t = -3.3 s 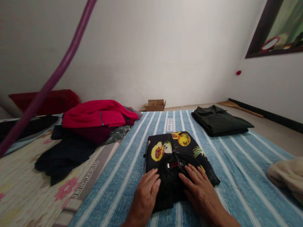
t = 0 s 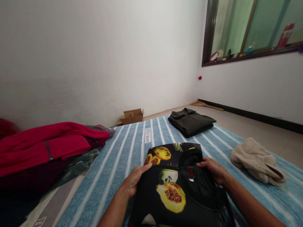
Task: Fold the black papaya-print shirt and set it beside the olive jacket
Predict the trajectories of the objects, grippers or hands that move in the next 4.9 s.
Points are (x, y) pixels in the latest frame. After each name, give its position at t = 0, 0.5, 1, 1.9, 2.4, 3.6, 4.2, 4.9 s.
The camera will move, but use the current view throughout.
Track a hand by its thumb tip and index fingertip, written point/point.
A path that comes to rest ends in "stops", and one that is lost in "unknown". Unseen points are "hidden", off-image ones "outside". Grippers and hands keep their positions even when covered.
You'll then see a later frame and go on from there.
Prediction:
black papaya-print shirt: (176, 186) (174, 175) (176, 175) (177, 173) (177, 183) (173, 190) stops
right hand: (197, 167)/(193, 162) (179, 149)/(174, 148) (171, 154)/(169, 154) (180, 154)/(180, 147) (180, 152)/(183, 151) (180, 160)/(176, 158) stops

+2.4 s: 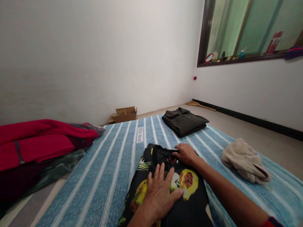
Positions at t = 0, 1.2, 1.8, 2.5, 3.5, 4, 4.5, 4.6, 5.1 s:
black papaya-print shirt: (168, 189) (164, 197) (164, 196) (164, 196) (168, 196) stops
beige towel: (244, 161) (244, 161) (244, 161) (244, 161) (244, 161) (245, 156) (217, 160) (206, 161) (290, 182)
right hand: (173, 153)/(176, 153) (172, 163)/(168, 160) (172, 162)/(169, 160) (173, 162)/(169, 160) (185, 159)/(181, 156) (236, 163)/(236, 160) unknown

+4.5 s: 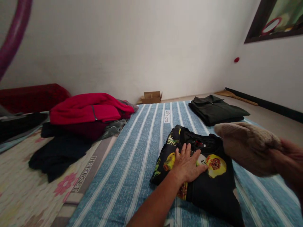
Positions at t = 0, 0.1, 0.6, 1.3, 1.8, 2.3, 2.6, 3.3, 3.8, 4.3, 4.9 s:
beige towel: (255, 147) (241, 144) outside outside outside outside outside outside stops
left hand: (207, 165)/(199, 149) (207, 163)/(199, 149) (203, 159)/(197, 146) unknown

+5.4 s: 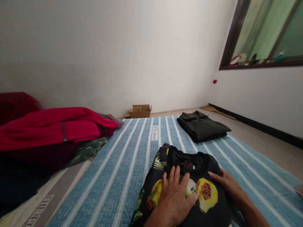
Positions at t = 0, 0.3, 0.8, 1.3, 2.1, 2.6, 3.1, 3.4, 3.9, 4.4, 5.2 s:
black papaya-print shirt: (185, 190) (185, 190) (185, 190) (184, 199) (183, 197) (222, 182) (245, 159) (244, 162) (243, 164) (241, 164) (241, 166)
left hand: (197, 194)/(189, 174) (197, 193)/(189, 173) (197, 193)/(189, 173) (191, 185)/(184, 166) (166, 166)/(164, 169) (189, 161)/(186, 158) (219, 152)/(216, 150) (218, 153)/(215, 152) (218, 156)/(216, 154) (218, 154)/(217, 156) (203, 136)/(202, 136)
right hand: (208, 172)/(204, 166) (207, 172)/(205, 168) (207, 173)/(207, 171) (211, 171)/(208, 176) (213, 193)/(210, 190) (239, 167)/(235, 162) (256, 146)/(254, 144) (253, 149)/(255, 148) (253, 149)/(260, 150) (253, 149)/(259, 153) (237, 131)/(243, 135)

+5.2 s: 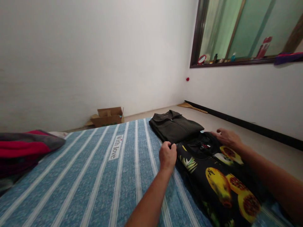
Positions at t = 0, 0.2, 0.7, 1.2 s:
left hand: (176, 146)/(175, 147) (165, 139)/(165, 140) (174, 138)/(172, 142) (201, 177)/(197, 182)
right hand: (210, 133)/(216, 135) (197, 127)/(202, 128) (196, 127)/(202, 124) (228, 145)/(229, 147)

